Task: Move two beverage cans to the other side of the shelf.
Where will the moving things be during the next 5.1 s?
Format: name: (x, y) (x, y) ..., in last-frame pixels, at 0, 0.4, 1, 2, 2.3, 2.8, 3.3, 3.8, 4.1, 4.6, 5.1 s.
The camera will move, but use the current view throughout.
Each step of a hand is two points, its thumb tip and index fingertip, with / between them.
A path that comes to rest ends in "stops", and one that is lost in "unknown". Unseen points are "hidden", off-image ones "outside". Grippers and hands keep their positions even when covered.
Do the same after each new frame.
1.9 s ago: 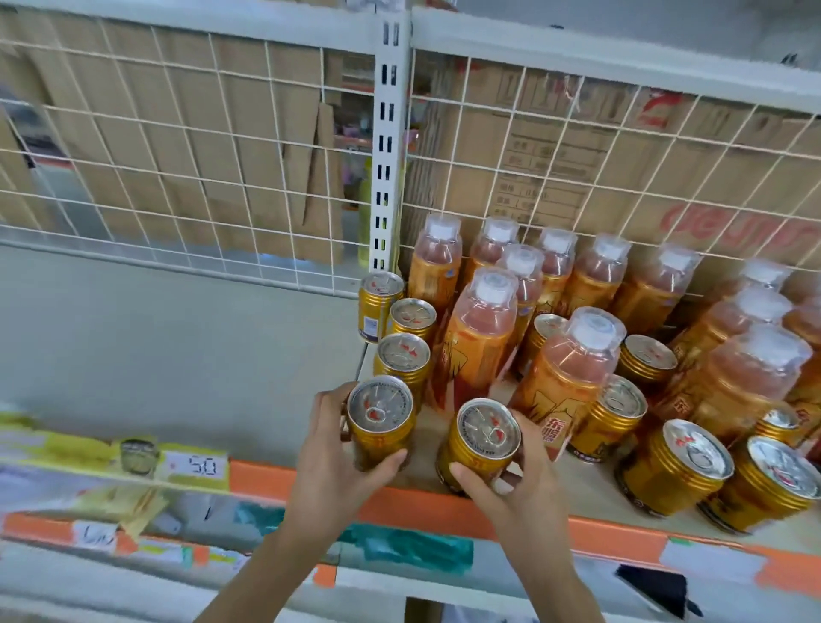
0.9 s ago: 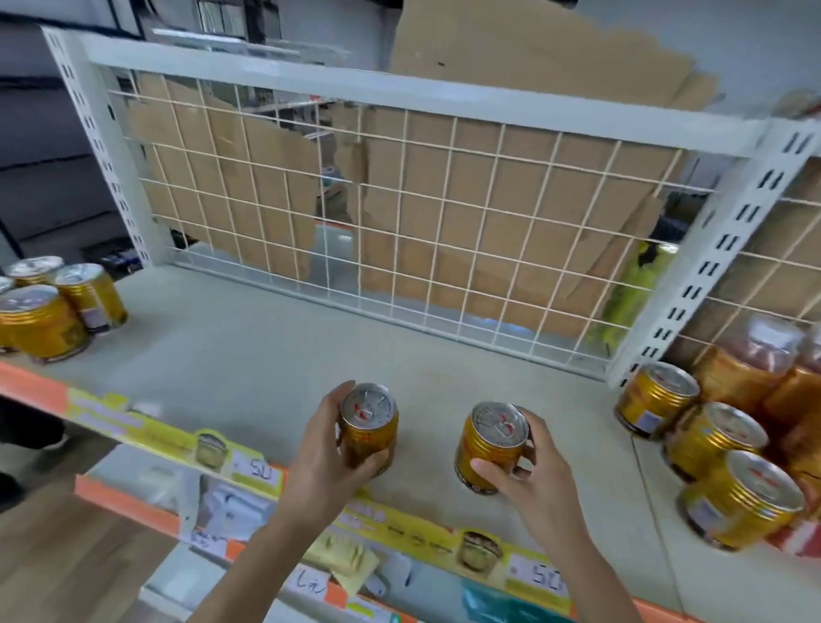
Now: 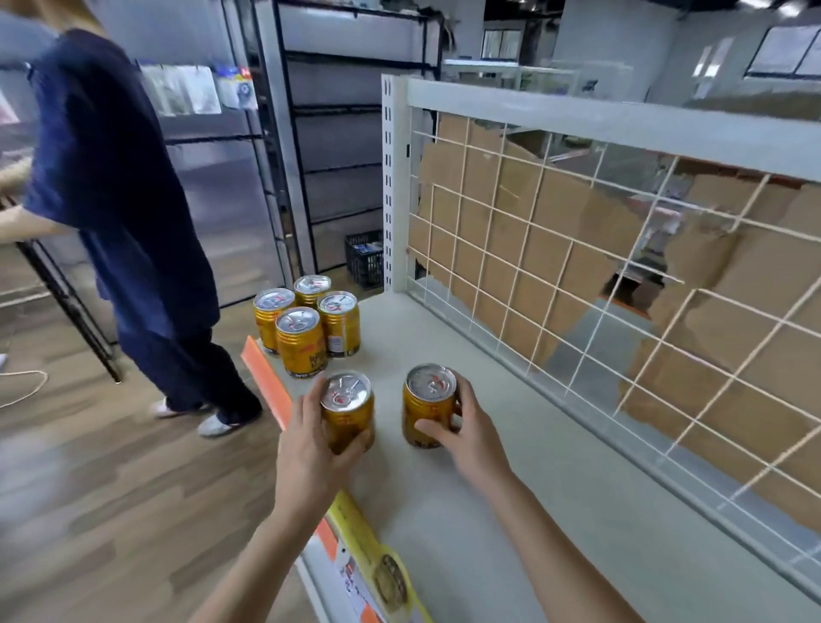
gold beverage can: (346, 411) (319, 379) (317, 375) (316, 363) stops
gold beverage can: (428, 405) (362, 358) (354, 348) stops
left hand: (370, 431)/(326, 372) (338, 397)/(292, 342) (338, 399)/(275, 328) (426, 574)/(450, 499) outside outside unknown
right hand: (412, 422)/(437, 372) (349, 373)/(369, 330) (337, 376)/(359, 329) outside unknown

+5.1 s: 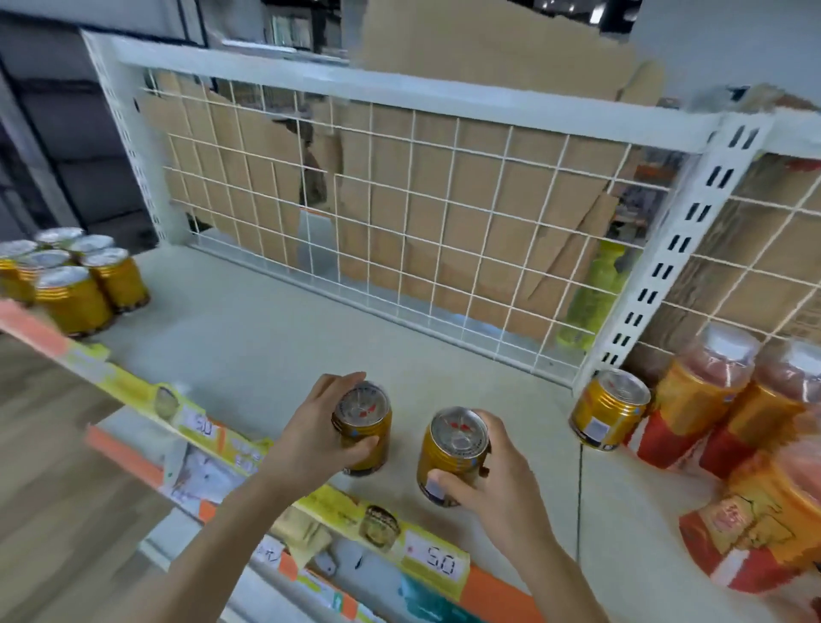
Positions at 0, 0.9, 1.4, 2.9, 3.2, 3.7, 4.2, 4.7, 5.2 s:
gold beverage can: (362, 426) (135, 328) (120, 321) hidden hidden hidden hidden hidden hidden
gold beverage can: (453, 456) (200, 308) (148, 291) hidden hidden hidden hidden hidden hidden
gold beverage can: (609, 409) (609, 409) (609, 409) (609, 409) (609, 409) (609, 409) (605, 405) (600, 426) (578, 466)
left hand: (379, 437)/(371, 373) (122, 324)/(122, 294) (106, 316)/(105, 285) (330, 419)/(344, 381) (436, 465)/(451, 421) (546, 427)/(570, 390) (622, 429)/(610, 363) (619, 451)/(607, 383) (604, 499)/(587, 420)
right hand: (425, 474)/(460, 414) (173, 316)/(205, 280) (138, 299)/(158, 265) (576, 557)/(607, 507) outside outside outside outside outside

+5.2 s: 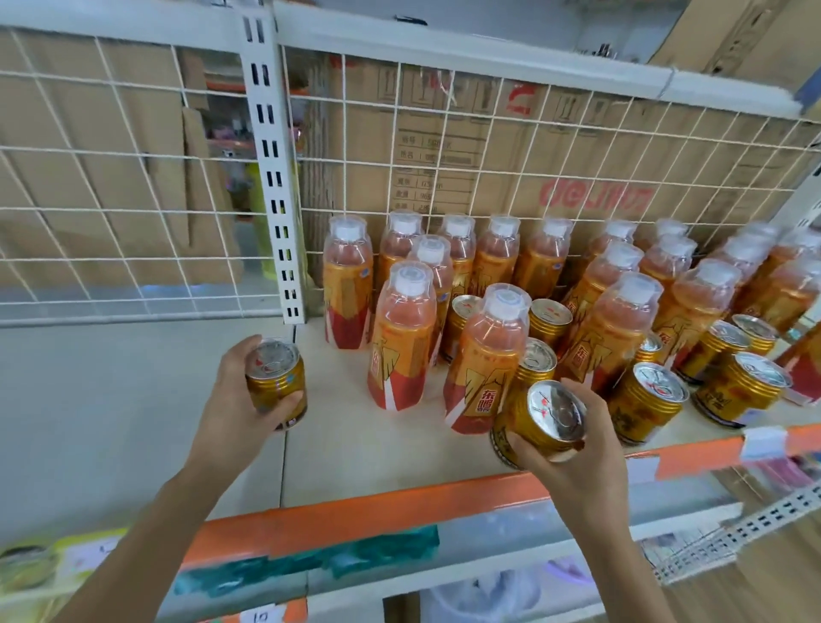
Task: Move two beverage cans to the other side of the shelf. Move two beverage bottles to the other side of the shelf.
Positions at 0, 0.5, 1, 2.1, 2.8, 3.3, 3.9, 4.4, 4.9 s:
gold beverage can: (276, 383) (183, 413) outside outside outside outside stops
gold beverage can: (539, 425) (378, 422) (113, 429) outside outside outside stops
left hand: (298, 398)/(262, 340) (206, 429)/(168, 363) outside outside outside outside outside (260, 467)/(255, 421) (381, 387)/(361, 323)
right hand: (505, 442)/(553, 385) (350, 447)/(384, 375) (70, 460)/(98, 372) outside outside outside (210, 476)/(245, 416) (524, 483)/(533, 435) (531, 419)/(547, 377)

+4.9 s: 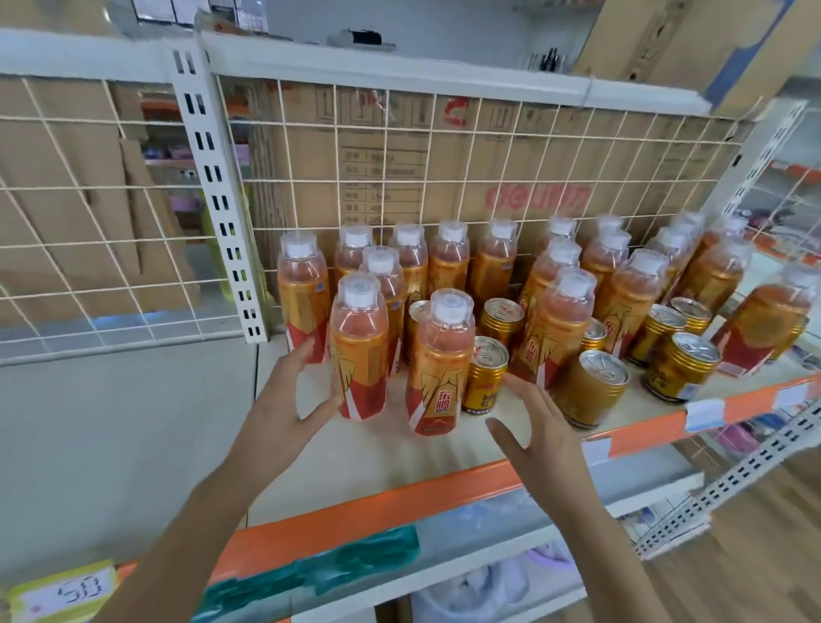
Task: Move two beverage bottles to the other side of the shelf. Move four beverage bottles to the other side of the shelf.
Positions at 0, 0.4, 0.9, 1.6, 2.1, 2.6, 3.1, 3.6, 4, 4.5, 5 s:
orange drink bottle with clear cap: (359, 347) (360, 344) (307, 374) (12, 463) outside outside outside outside stops
orange drink bottle with clear cap: (440, 362) (437, 359) (392, 362) (130, 408) outside outside outside outside stops
left hand: (339, 396)/(316, 336) (391, 362)/(350, 306) (345, 391)/(298, 340) (61, 466)/outside outside outside outside outside outside outside (224, 414)/(223, 364)
right hand: (483, 413)/(497, 373) (411, 367)/(452, 299) (366, 370)/(398, 313) (85, 436)/(105, 350) outside outside outside outside (3, 530)/(33, 441) (411, 602)/(433, 531) (481, 463)/(502, 415)

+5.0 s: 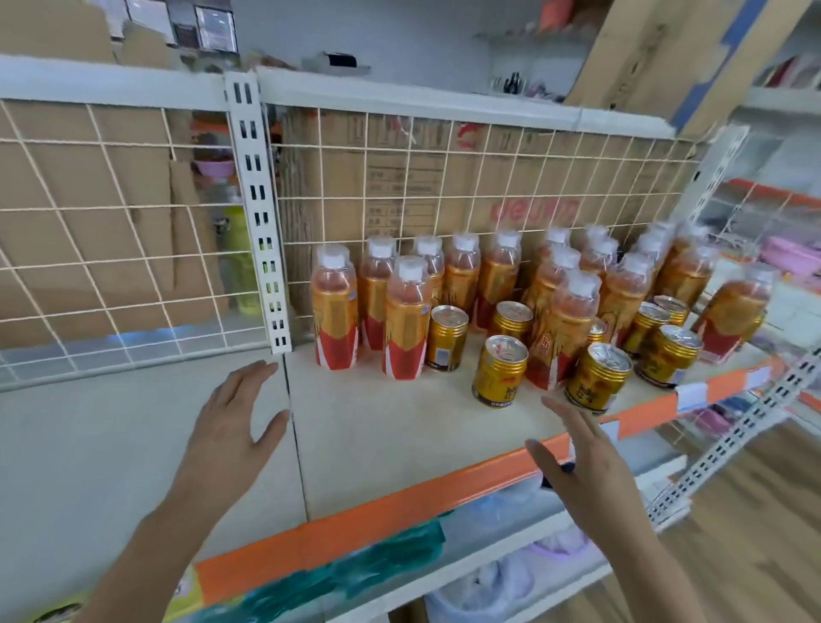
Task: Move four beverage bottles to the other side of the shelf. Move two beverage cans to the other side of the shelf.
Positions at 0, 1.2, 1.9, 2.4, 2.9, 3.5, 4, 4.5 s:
orange drink bottle with clear cap: (335, 307) (326, 325) (179, 402) outside outside outside outside outside
orange drink bottle with clear cap: (407, 319) (403, 318) (251, 368) outside outside outside outside outside
left hand: (281, 415)/(277, 368) (350, 326)/(315, 293) (222, 392)/(162, 377) outside outside outside outside (138, 543)/(110, 490)
right hand: (524, 441)/(536, 399) (385, 312)/(411, 268) (224, 381)/(228, 313) outside outside outside (22, 481)/(13, 416) (438, 438)/(441, 397)

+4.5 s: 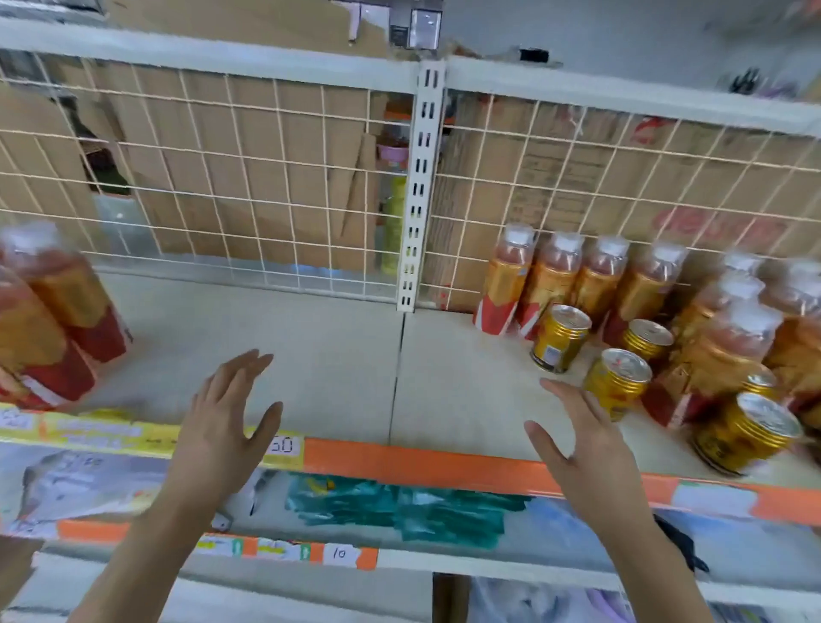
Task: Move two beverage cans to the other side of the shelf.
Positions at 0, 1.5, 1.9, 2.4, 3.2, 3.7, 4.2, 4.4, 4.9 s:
gold beverage can: (561, 338) (556, 344) (475, 364) (334, 377) outside outside outside outside outside
gold beverage can: (614, 383) (618, 384) (593, 393) (464, 383) (228, 337) (110, 391) outside outside outside
left hand: (280, 400)/(272, 361) (576, 370)/(547, 321) (498, 394)/(469, 343) (365, 404)/(328, 358) (62, 399)/outside outside outside outside outside
right hand: (523, 420)/(537, 386) (594, 386)/(624, 367) (567, 405)/(597, 370) (442, 403)/(463, 363) (207, 365)/(223, 315) (91, 442)/(98, 378) outside outside outside

